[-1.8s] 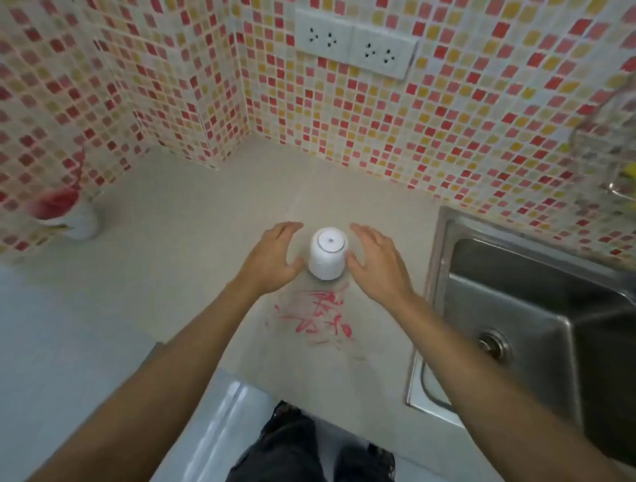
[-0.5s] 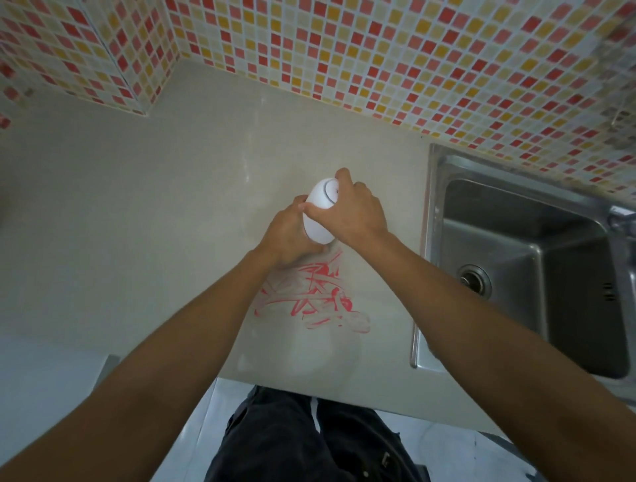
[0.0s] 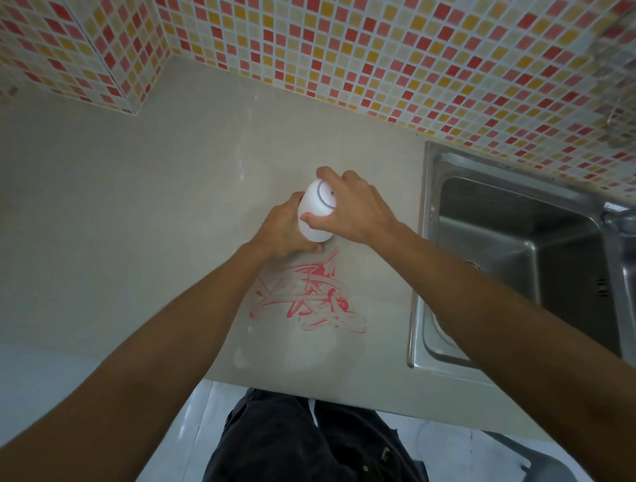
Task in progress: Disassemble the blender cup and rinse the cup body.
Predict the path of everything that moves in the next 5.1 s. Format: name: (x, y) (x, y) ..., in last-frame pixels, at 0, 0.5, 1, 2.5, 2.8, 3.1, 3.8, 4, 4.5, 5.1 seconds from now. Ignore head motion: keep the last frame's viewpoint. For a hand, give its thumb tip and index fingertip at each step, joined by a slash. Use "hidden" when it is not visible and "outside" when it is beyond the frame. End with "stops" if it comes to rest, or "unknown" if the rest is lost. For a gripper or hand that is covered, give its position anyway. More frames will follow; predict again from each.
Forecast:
white blender motor top: (317, 211) (350, 191) (400, 221) (377, 227) stops
clear blender cup: hidden (315, 224) (318, 211) (516, 312) (519, 313) (523, 313) (575, 294) outside outside outside
chrome faucet handle: hidden hidden hidden outside outside outside outside outside outside (630, 225)
left hand: (327, 248)/(311, 198) (326, 252)/(315, 199) (332, 242)/(306, 198) (495, 329)/(478, 291) (486, 327)/(480, 290) (477, 316)/(492, 286) (535, 312)/(532, 268) (594, 285)/(587, 243) (629, 258)/(620, 219) (626, 263)/(623, 224)
right hand: (304, 216)/(320, 174) (346, 199)/(369, 156) (384, 231)/(399, 215) (553, 349)/(562, 332) (546, 350)/(553, 335) (545, 350)/(553, 333) (588, 323)/(593, 309) outside outside outside/(620, 224)

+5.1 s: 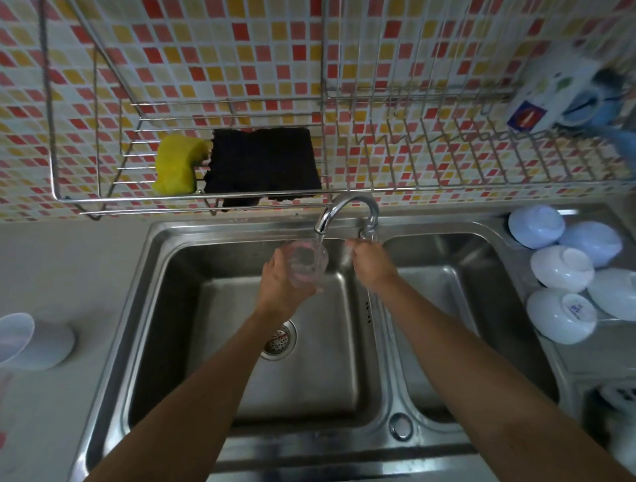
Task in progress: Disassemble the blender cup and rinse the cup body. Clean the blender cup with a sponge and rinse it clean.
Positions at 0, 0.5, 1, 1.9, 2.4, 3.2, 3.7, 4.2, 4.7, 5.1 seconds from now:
clear blender cup: (304, 263) (310, 266) (308, 268) (309, 269) (308, 278) (286, 326) (276, 339) (248, 341) (177, 354) (143, 307)
left hand: (322, 291)/(302, 252) (330, 293)/(305, 253) (325, 294)/(303, 258) (326, 296)/(304, 259) (318, 302)/(303, 266) (293, 349)/(280, 307) (266, 358)/(272, 311) (239, 361)/(245, 313) (188, 371)/(175, 315) (167, 334)/(126, 277)
right hand: (363, 252)/(348, 242) (358, 250)/(348, 244) (363, 241)/(364, 234) (378, 239)/(375, 233) (368, 266)/(378, 246) (358, 334)/(366, 309) (355, 340)/(366, 307) (349, 336)/(364, 302) (273, 320)/(278, 291) (133, 169)/(138, 134)

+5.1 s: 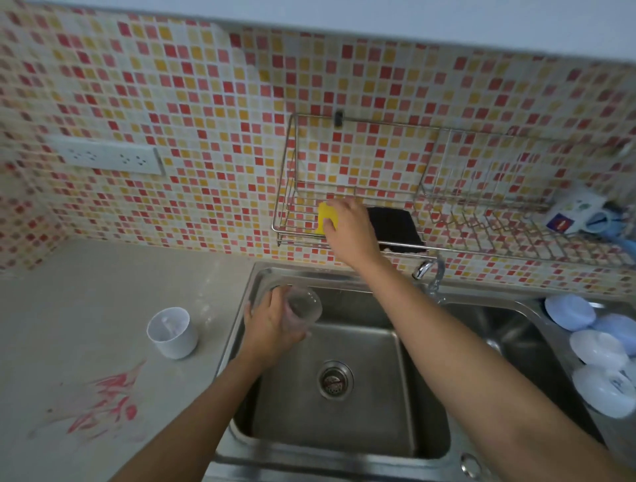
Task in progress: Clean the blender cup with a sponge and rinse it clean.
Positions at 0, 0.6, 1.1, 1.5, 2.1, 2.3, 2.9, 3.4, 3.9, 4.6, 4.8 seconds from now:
clear blender cup: (300, 308) (286, 302) (294, 302) (301, 310) (319, 310) (319, 306) (334, 305) (340, 309) (341, 297) (341, 303) (341, 306)
yellow sponge: (327, 218) (328, 226) (319, 320) (328, 314) (340, 315) (340, 312) (345, 308) (349, 312) (350, 306) (346, 314) (355, 337)
left hand: (313, 331)/(292, 286) (293, 324)/(284, 282) (293, 323)/(294, 282) (293, 328)/(306, 288) (314, 336)/(329, 290) (326, 340)/(326, 284) (334, 328)/(344, 281) (336, 330)/(353, 286) (354, 330)/(340, 274) (340, 320)/(355, 279) (335, 326)/(355, 288)
right hand: (327, 218)/(329, 200) (319, 235)/(316, 208) (318, 329)/(305, 309) (332, 331)/(313, 316) (345, 332)/(336, 323) (345, 319)/(339, 318) (365, 324)/(347, 317) (372, 332)/(352, 321) (364, 315)/(355, 312) (359, 324)/(342, 312) (355, 327)/(345, 314)

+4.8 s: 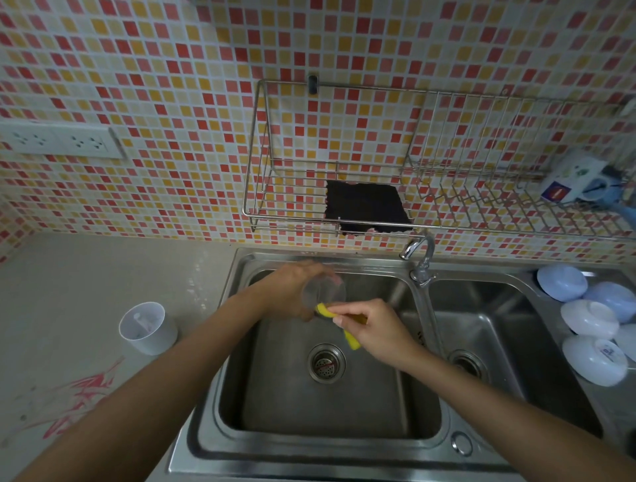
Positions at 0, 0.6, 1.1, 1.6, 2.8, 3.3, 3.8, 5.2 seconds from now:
clear blender cup: (322, 293) (326, 290) (320, 280) (316, 285) (321, 292) (320, 272) (325, 279) (324, 278)
yellow sponge: (340, 324) (340, 294) (327, 291) (324, 290) (334, 297) (328, 280) (333, 287) (335, 288)
left hand: (317, 316)/(337, 273) (319, 315)/(346, 274) (326, 312)/(325, 262) (314, 308)/(327, 265) (322, 318)/(338, 272) (331, 300)/(323, 248) (324, 302)/(338, 256) (330, 313)/(330, 257)
right hand: (337, 315)/(326, 302) (353, 321)/(331, 310) (330, 300)/(327, 300) (342, 308)/(322, 299) (353, 317)/(334, 307) (335, 291)/(323, 281) (350, 302)/(330, 291) (348, 307)/(334, 296)

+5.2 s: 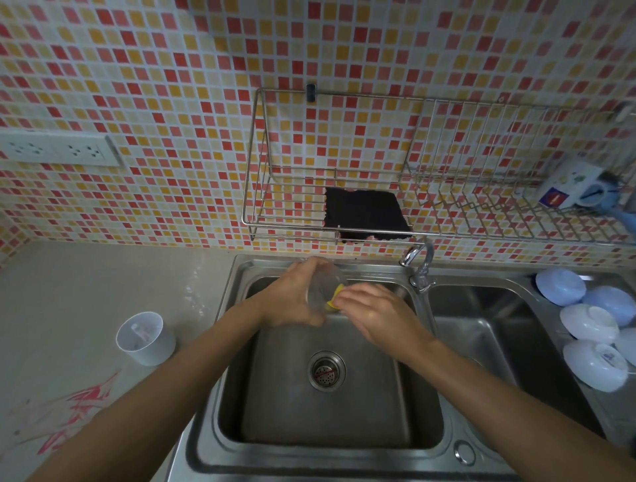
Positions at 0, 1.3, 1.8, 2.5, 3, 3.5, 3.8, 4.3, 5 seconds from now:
clear blender cup: (324, 287) (289, 298) (278, 283) (371, 284) (404, 281) (403, 289) (400, 294) (399, 281) (397, 288)
yellow sponge: (336, 297) (321, 264) (300, 205) stops
left hand: (331, 323)/(330, 265) (294, 328)/(293, 274) (288, 310)/(278, 262) (381, 308)/(368, 269) (413, 301)/(399, 265) (415, 311)/(396, 278) (417, 315)/(394, 282) (417, 300)/(391, 271) (417, 310)/(391, 275)
right hand: (349, 316)/(334, 305) (314, 257)/(311, 242) (309, 194)/(306, 190) (433, 291)/(435, 283) (424, 304)/(410, 284) (422, 298)/(408, 277) (419, 299)/(406, 284) (418, 297)/(405, 282) (428, 283)/(426, 283)

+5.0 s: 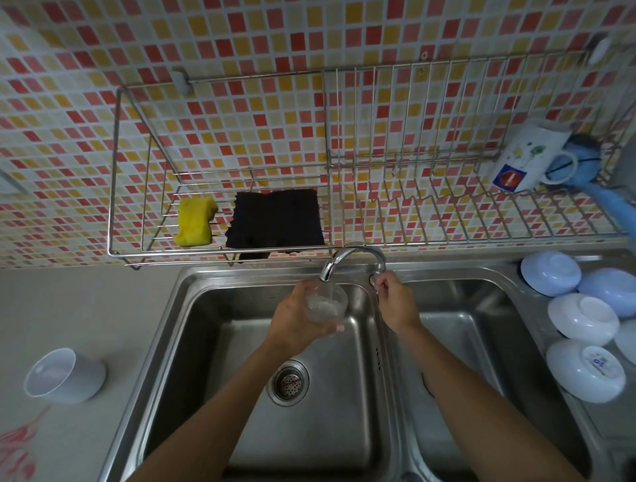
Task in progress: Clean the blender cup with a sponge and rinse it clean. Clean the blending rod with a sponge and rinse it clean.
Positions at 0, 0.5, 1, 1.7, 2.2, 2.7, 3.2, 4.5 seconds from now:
white blender motor top: (65, 376) (65, 376) (65, 376) (65, 376) (65, 376) (65, 376) (65, 376) (33, 385)
clear blender cup: (324, 303) (337, 303) (319, 303) (289, 381) (284, 402) (238, 379) (200, 412) (19, 449)
left hand: (344, 330)/(320, 287) (354, 326)/(331, 290) (344, 328)/(316, 287) (299, 402)/(285, 356) (281, 422)/(279, 371) (252, 396)/(270, 369) (216, 415)/(205, 366) outside/(1, 374)
right hand: (379, 286)/(377, 287) (386, 291)/(379, 284) (388, 290)/(380, 291) (370, 403)/(367, 373) (369, 405)/(369, 376) (368, 405)/(370, 373) (363, 408)/(370, 374) (28, 393)/(67, 335)

